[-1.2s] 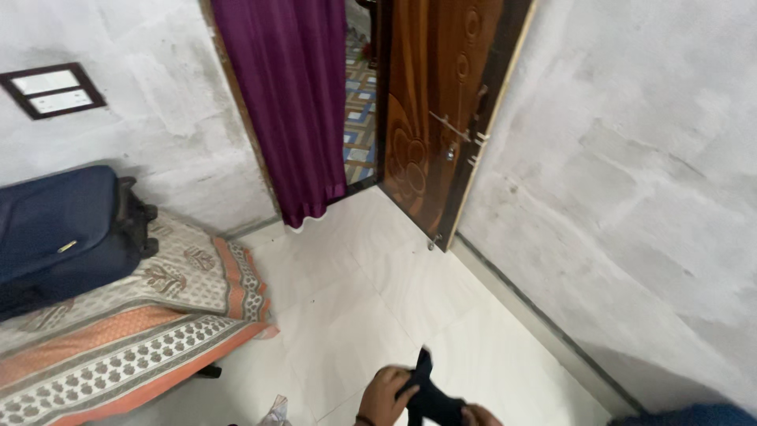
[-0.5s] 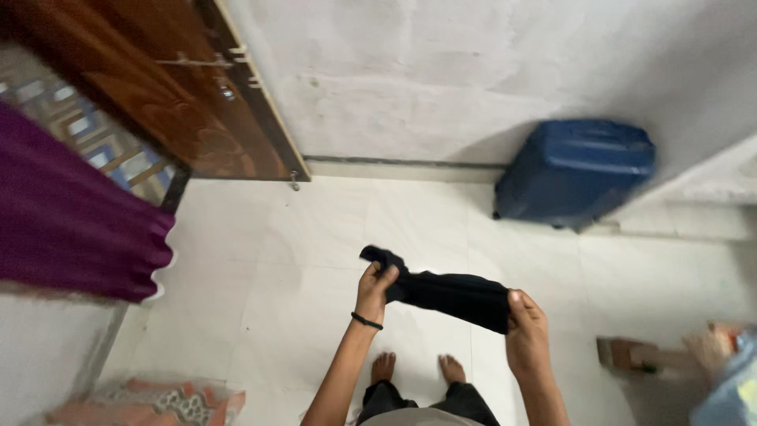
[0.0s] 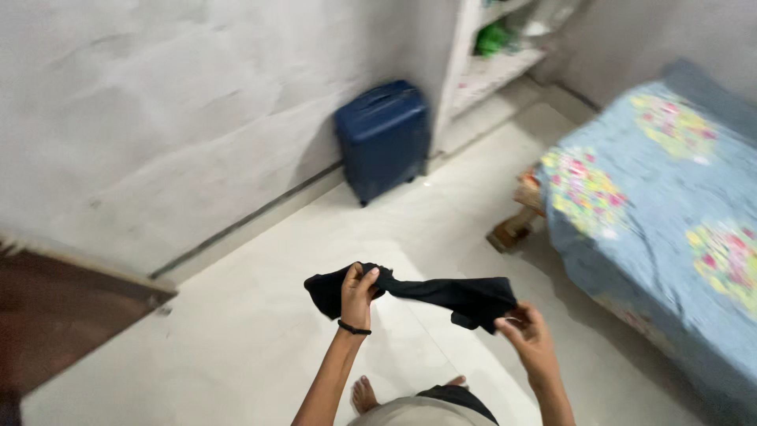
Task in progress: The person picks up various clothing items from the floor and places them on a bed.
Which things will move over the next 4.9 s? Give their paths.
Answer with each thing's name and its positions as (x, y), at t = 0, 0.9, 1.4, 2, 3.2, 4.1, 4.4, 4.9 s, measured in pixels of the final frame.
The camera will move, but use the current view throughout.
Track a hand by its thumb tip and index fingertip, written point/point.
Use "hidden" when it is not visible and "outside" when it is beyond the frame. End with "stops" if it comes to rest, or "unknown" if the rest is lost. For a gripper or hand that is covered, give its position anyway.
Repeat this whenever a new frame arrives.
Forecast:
black garment: (416, 291) (715, 417) outside outside outside hidden hidden hidden
left hand: (375, 270)/(366, 280) outside/(744, 381) outside outside outside outside outside outside
right hand: (498, 324)/(509, 308) outside outside outside outside (641, 374)/(612, 352) (582, 408)/(551, 399) outside

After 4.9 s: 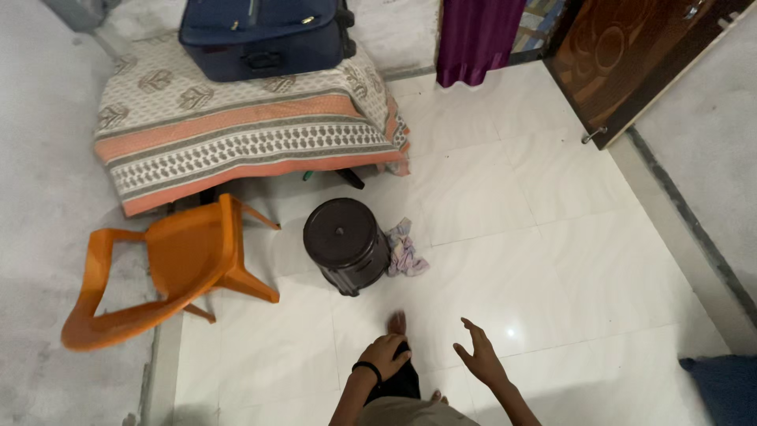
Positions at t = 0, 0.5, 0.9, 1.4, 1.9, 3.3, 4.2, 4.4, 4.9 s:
pale lilac and cream cloth: (405, 251) (405, 251) (405, 251) (405, 251) (403, 266) (404, 175) (417, 258) (413, 307) outside
left hand: (410, 354)/(405, 342) (408, 273)/(404, 275) (408, 261)/(407, 262) (417, 260)/(407, 247) (394, 273)/(391, 261) (421, 187)/(404, 190) (412, 302)/(412, 311) (417, 361)/(417, 364) outside
right hand: (453, 345)/(462, 318) (446, 279)/(455, 260) (442, 252)/(448, 233) (441, 230)/(437, 211) (432, 265)/(432, 250) (417, 208)/(410, 176) (400, 229)/(386, 228) (383, 270)/(366, 272) outside

